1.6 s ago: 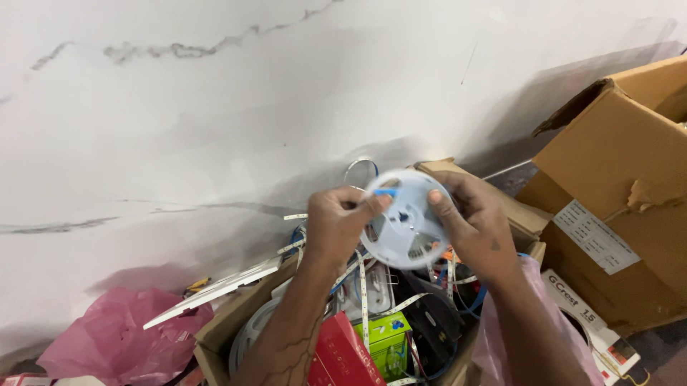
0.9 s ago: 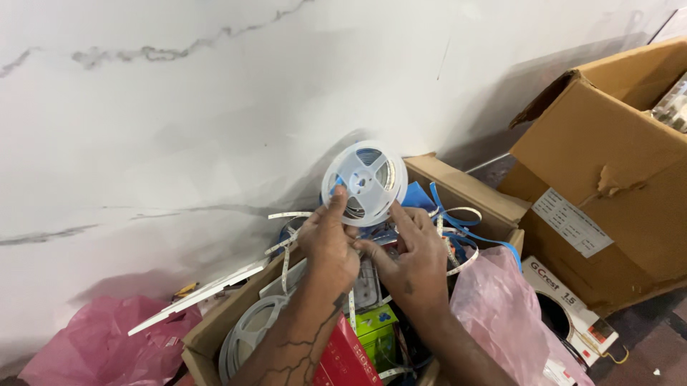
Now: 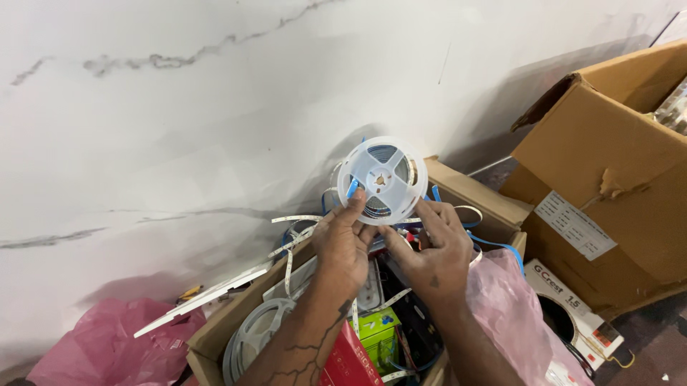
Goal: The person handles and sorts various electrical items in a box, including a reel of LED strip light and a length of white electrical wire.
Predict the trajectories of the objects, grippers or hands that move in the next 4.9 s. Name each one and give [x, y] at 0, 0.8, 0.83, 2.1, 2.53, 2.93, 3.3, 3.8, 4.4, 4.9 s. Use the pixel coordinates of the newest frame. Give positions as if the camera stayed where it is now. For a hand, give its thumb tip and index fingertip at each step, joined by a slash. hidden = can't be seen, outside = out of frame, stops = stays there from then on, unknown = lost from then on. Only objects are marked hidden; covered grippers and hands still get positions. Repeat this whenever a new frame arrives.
white plastic reel of LED strip: [381, 180] [404, 183] [404, 183] [406, 183] [409, 184] [404, 186] [400, 186] [402, 178] [415, 178] [411, 187]
left hand: [359, 197]/[359, 194] [386, 205]/[386, 199] [386, 205]/[387, 200] [363, 197]/[361, 184] [376, 211]/[363, 190] [362, 200]/[354, 181] [355, 193]/[355, 196] [366, 195]/[370, 202] [383, 200]/[397, 189] [383, 215]/[377, 212]
right hand: [387, 233]/[411, 194] [416, 217]/[434, 190] [416, 218]/[434, 191] [443, 199]/[438, 187] [444, 201]/[439, 188] [436, 207]/[431, 194] [426, 209]/[423, 197] [420, 212]/[424, 199] [429, 211]/[431, 205] [430, 215]/[429, 212]

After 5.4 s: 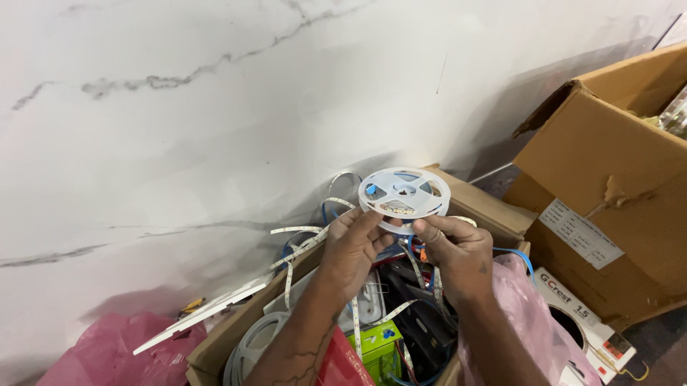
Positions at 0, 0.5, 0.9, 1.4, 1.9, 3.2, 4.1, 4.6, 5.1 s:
white plastic reel of LED strip: [404, 196] [357, 172] [371, 180] [379, 182] [372, 184] [397, 214] [360, 166] [362, 176] [348, 165]
left hand: [378, 207]/[388, 204] [353, 197]/[358, 191] [371, 210]/[369, 195] [378, 216]/[377, 201] [374, 214]/[371, 198] [366, 224]/[372, 214] [342, 194]/[345, 189] [357, 206]/[368, 196] [364, 204]/[370, 197]
right hand: [419, 227]/[418, 221] [396, 237]/[389, 230] [385, 271]/[395, 283] [414, 221]/[428, 209] [445, 178]/[444, 169] [429, 154]/[428, 148] [398, 181]/[385, 167] [407, 180]/[397, 163] [405, 219]/[406, 215]

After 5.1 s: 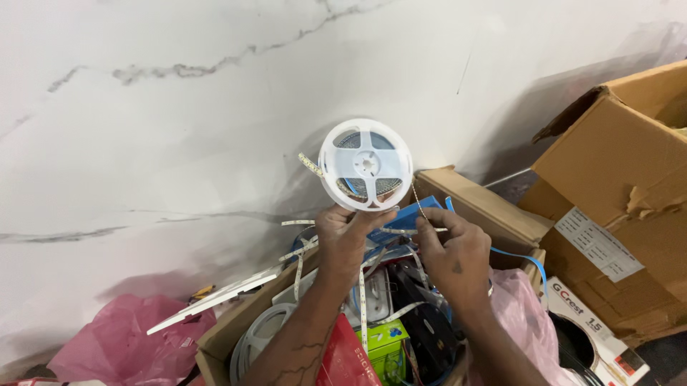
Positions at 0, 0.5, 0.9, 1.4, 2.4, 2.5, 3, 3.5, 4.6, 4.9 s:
white plastic reel of LED strip: [366, 164] [363, 173] [313, 153] [313, 148] [440, 180] [442, 189] [446, 232] [398, 254] [436, 237] [421, 204]
left hand: [380, 204]/[386, 197] [381, 211]/[384, 202] [333, 188]/[334, 175] [336, 186]/[337, 175] [391, 215]/[391, 199] [392, 219]/[392, 204] [403, 231]/[409, 201] [370, 196]/[377, 221] [390, 198]/[382, 219] [397, 204]/[379, 183]
right hand: [420, 222]/[421, 218] [390, 254]/[381, 242] [390, 279]/[389, 269] [478, 242]/[485, 226] [462, 185]/[480, 148] [462, 193]/[475, 153] [465, 214]/[418, 202] [418, 212]/[412, 207] [474, 213]/[462, 204] [459, 202]/[445, 189]

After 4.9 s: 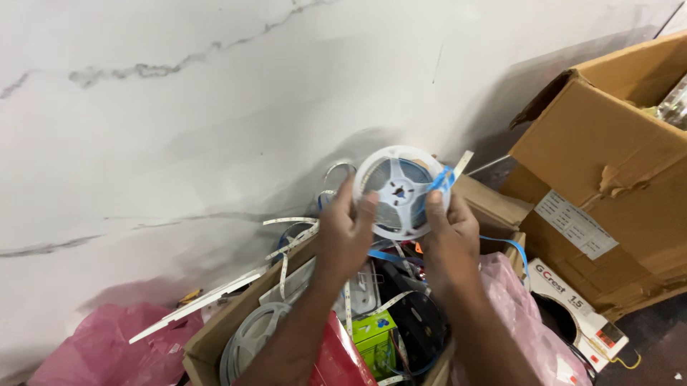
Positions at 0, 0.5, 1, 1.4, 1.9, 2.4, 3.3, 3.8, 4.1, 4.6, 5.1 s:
white plastic reel of LED strip: [400, 193] [408, 202] [421, 202] [418, 249] [422, 223] [420, 211] [422, 206] [393, 238] [393, 214] [359, 204] [351, 198]
loose blue-backed LED strip: [496, 239] [496, 239] [496, 239] [496, 239] [496, 239] [496, 239] [496, 239] [496, 239] [496, 239] [463, 240] [464, 261]
left hand: [376, 194]/[358, 174] [378, 194]/[378, 185] [381, 199]/[390, 205] [394, 216]/[406, 203] [390, 204]/[389, 187] [376, 201]/[377, 197] [402, 215]/[394, 185] [382, 201]/[380, 192] [372, 192]/[374, 182] [326, 180]/[332, 176] [324, 178]/[333, 176]
right hand: [436, 188]/[423, 177] [431, 184]/[427, 183] [437, 185]/[433, 182] [412, 222]/[408, 212] [444, 200]/[436, 194] [445, 192]/[436, 188] [448, 196]/[435, 186] [399, 224]/[401, 213] [411, 210]/[414, 205] [486, 225]/[488, 231] [471, 193]/[475, 201]

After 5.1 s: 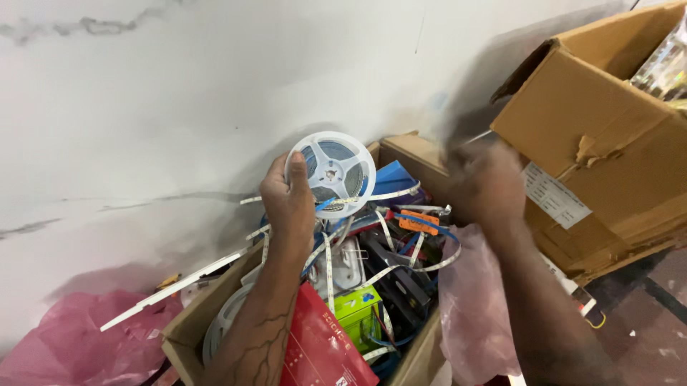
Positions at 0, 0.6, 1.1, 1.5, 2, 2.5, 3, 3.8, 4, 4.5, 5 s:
white plastic reel of LED strip: [331, 175] [345, 186] [354, 193] [366, 209] [359, 215] [361, 215] [357, 215] [356, 159] [362, 172] [341, 169] [305, 150]
loose blue-backed LED strip: [445, 233] [429, 231] [454, 139] [382, 114] [431, 125] [437, 129] [442, 128] [381, 208] [399, 209] [399, 208] [349, 186]
left hand: [301, 155]/[312, 153] [317, 161]/[322, 153] [337, 163]/[321, 137] [356, 175]/[351, 152] [360, 183]/[352, 166] [354, 180]/[352, 173] [356, 182]/[358, 172] [313, 168]/[324, 177] [315, 156]/[322, 180] [320, 154]/[332, 161] [300, 156]/[302, 159]
right hand: [452, 165]/[457, 174] [408, 9]/[394, 32] [389, 97]/[389, 100] [407, 119]/[396, 119] [376, 165]/[358, 148] [394, 164]/[389, 150] [386, 175]/[379, 167] [372, 163]/[375, 136] [384, 170]/[376, 143] [389, 154]/[375, 147] [371, 182]/[366, 166]

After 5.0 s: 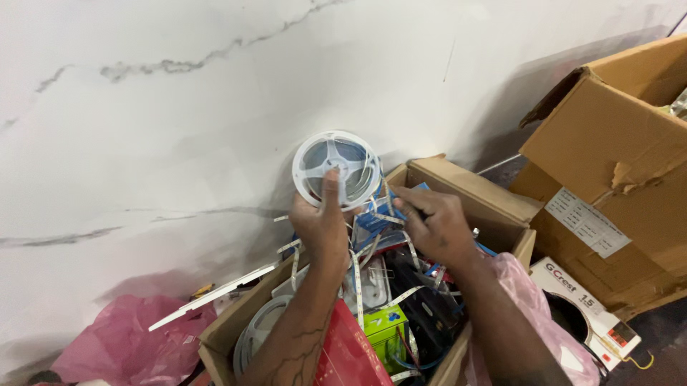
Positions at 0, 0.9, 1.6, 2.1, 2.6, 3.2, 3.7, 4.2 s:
white plastic reel of LED strip: [336, 170] [378, 158] [448, 152] [473, 91] [383, 252] [349, 273] [346, 286] [363, 351]
pale pink plastic bag: [524, 324] [524, 324] [524, 324] [524, 324] [524, 324] [524, 324] [471, 267] [369, 261]
left hand: [331, 176]/[333, 179] [396, 190]/[402, 180] [399, 209]/[387, 171] [420, 218]/[427, 216] [323, 217]/[332, 220] [338, 254]/[329, 252] [306, 272]/[324, 248] [349, 329]/[339, 306]
right hand: [398, 203]/[393, 188] [401, 181]/[403, 152] [473, 165]/[469, 147] [497, 114]/[491, 98] [403, 229]/[390, 214] [425, 232]/[422, 198] [509, 222]/[501, 222] [358, 290]/[356, 289]

